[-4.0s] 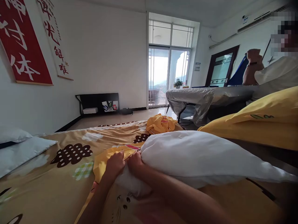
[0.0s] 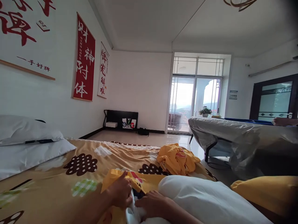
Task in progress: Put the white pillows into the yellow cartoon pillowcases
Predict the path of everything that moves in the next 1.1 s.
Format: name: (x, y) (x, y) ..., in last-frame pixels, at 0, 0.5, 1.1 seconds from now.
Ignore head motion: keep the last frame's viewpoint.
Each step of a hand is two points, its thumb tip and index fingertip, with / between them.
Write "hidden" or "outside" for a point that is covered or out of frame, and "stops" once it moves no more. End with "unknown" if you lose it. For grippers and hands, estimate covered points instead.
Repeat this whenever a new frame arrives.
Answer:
white pillow: (196, 200) (204, 207) (217, 218)
yellow cartoon rabbit pillowcase: (122, 187) (123, 187) (121, 194)
left hand: (129, 194)/(125, 197) (135, 221)/outside (149, 217)/(133, 223)

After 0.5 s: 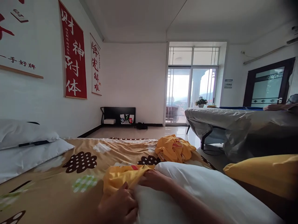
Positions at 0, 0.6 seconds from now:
white pillow: (199, 192) (211, 200)
yellow cartoon rabbit pillowcase: (121, 182) (118, 189)
left hand: (134, 212)/(128, 218) (146, 207)/(130, 215)

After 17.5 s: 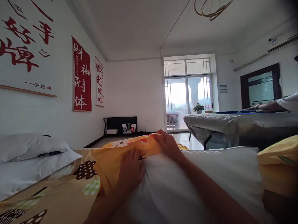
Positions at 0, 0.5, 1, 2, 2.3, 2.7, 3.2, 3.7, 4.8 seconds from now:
white pillow: (196, 184) (200, 183) (200, 185) (191, 188) (197, 186) (194, 185) (197, 182) (203, 186) (200, 185)
yellow cartoon rabbit pillowcase: (122, 163) (123, 161) (125, 170) (121, 164) (125, 172) (130, 173) (138, 174) (135, 179) (139, 177)
left hand: (141, 165)/(142, 157) (140, 152)/(140, 159) (153, 158)/(154, 162) (141, 154)/(142, 153) (160, 164)/(161, 163) (158, 180)/(159, 181) (114, 184)/(113, 179) (108, 153)/(109, 159) (118, 162)/(115, 165)
right hand: (154, 137)/(155, 140) (158, 174)/(153, 160) (146, 181)/(139, 169) (158, 179)/(150, 165) (153, 165)/(151, 165) (173, 155)/(168, 149) (153, 139)/(155, 145) (159, 138)/(163, 144) (127, 145)/(134, 151)

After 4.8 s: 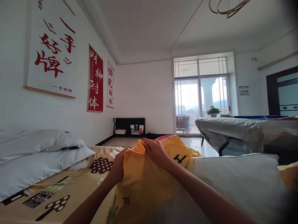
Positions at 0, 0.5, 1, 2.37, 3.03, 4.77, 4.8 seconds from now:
white pillow: (217, 187) (217, 186) (218, 185) (225, 189) (212, 179) (222, 186) (222, 186)
yellow cartoon rabbit pillowcase: (154, 174) (148, 174) (158, 168) (158, 170) (156, 172) (161, 173) (161, 173)
right hand: (142, 144)/(148, 150) (152, 151)/(149, 153) (150, 174)/(147, 166) (151, 168)/(148, 173) (146, 173)/(143, 174) unknown

